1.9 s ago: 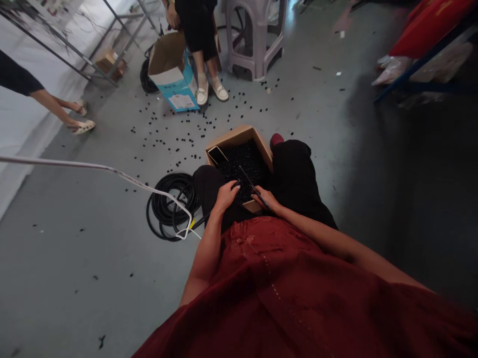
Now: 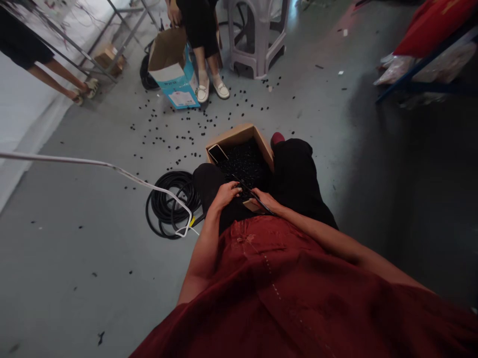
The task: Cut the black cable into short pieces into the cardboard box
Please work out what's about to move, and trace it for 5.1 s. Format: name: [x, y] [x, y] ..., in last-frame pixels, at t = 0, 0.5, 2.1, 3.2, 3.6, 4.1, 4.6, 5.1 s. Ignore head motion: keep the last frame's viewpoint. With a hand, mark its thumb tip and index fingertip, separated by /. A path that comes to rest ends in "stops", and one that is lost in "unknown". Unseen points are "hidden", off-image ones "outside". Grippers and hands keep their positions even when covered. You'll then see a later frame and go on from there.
black scissors: [251, 193] [251, 193] [256, 184] [250, 188] [249, 191] [244, 192] [253, 195] [250, 192]
coiled black cable: [173, 202] [173, 202] [170, 203] [165, 204] [162, 202] [157, 194] [156, 208] [157, 208]
left hand: [240, 190]/[243, 185] [240, 188]/[243, 184] [240, 191]/[240, 184] [231, 192]/[230, 198] [233, 194]/[233, 190] [226, 191]/[227, 183] [227, 191]/[232, 185] [232, 190]/[235, 186]
right hand: [251, 201]/[249, 195] [252, 199]/[250, 195] [254, 192]/[254, 193] [249, 196]/[248, 196] [248, 198]/[248, 198] [241, 198]/[243, 199] [248, 200]/[250, 202] [248, 195]/[249, 200]

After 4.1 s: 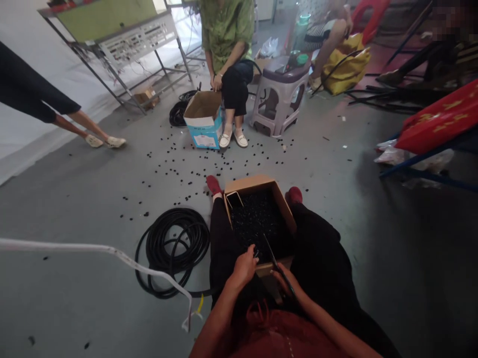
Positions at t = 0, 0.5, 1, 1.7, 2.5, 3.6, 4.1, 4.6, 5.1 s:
black scissors: [275, 263] [290, 274] [288, 270] [297, 271] [281, 274] [296, 286] [293, 283] [281, 271] [277, 269]
coiled black cable: [174, 250] [172, 274] [178, 281] [182, 288] [189, 273] [201, 279] [198, 274] [195, 269] [193, 267]
left hand: [256, 260]/[255, 247] [261, 264]/[263, 254] [271, 268]/[270, 257] [273, 275]/[271, 264] [261, 265]/[260, 255] [278, 281]/[279, 269] [274, 277]/[275, 265] [266, 263]/[266, 256] [263, 260]/[264, 253]
right hand: [271, 271]/[271, 271] [286, 281]/[285, 281] [287, 276]/[284, 279] [291, 283]/[290, 263] [277, 289]/[280, 274] [298, 302]/[294, 290] [296, 297]/[293, 288] [282, 279]/[280, 273] [277, 277]/[276, 272]

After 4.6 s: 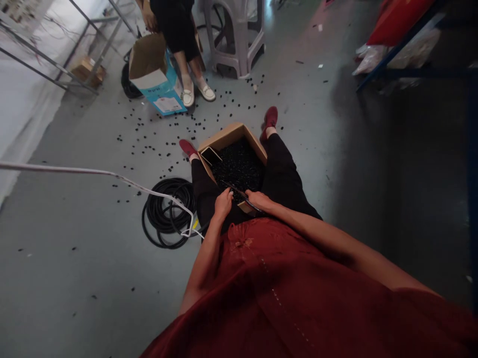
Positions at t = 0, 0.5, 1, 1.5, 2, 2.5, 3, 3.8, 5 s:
black scissors: [245, 196] [243, 196] [248, 189] [246, 196] [247, 197] [246, 197] [243, 197] hidden [256, 195]
left hand: [231, 193]/[233, 189] [230, 192]/[233, 188] [229, 192]/[230, 187] [228, 191]/[231, 187] [229, 192]/[230, 186] [230, 193]/[232, 188] [230, 193]/[233, 198] [231, 195]/[233, 200] [229, 188]/[230, 182]

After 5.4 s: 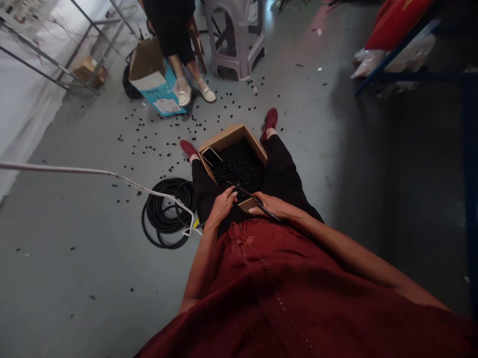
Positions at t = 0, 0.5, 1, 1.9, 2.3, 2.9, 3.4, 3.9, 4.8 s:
black scissors: [254, 199] [254, 198] [255, 199] [262, 188] stops
left hand: [235, 193]/[237, 187] [238, 193]/[240, 188] [239, 195]/[242, 192] [230, 194]/[230, 194] [230, 196]/[230, 194] [232, 200]/[231, 194] [246, 181]/[240, 193] [247, 188]/[242, 193] [247, 191]/[245, 184]
right hand: [249, 210]/[252, 200] [250, 207]/[253, 201] [256, 205]/[255, 203] [256, 192]/[257, 198] stops

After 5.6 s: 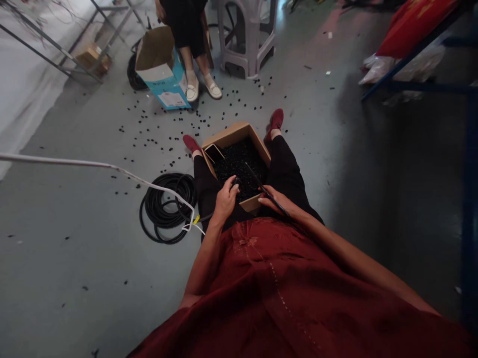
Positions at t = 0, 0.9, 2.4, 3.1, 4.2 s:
black scissors: [263, 189] [257, 194] hidden [260, 182] [255, 194]
left hand: [236, 185]/[236, 177] [242, 189]/[242, 183] [238, 190]/[240, 194] [228, 186]/[229, 179] [238, 189]/[239, 183]

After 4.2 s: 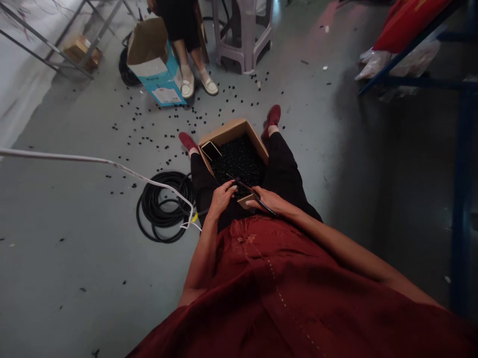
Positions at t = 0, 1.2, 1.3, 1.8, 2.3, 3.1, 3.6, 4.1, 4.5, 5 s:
left hand: [236, 186]/[236, 180] [235, 189]/[236, 193] [234, 189]/[235, 193] [227, 188]/[230, 186] [228, 185]/[230, 180] [231, 186]/[234, 184] [236, 187]/[239, 185] [238, 187]/[241, 186] [233, 187]/[232, 195] [231, 190]/[233, 190]
right hand: [247, 202]/[250, 193] [248, 197]/[249, 196] [247, 197]/[248, 196] [247, 190]/[250, 193] [247, 201]/[247, 191] [246, 204]/[247, 194] [246, 202]/[248, 195] [254, 201]/[252, 197] [244, 197]/[244, 197] [246, 195]/[247, 197]

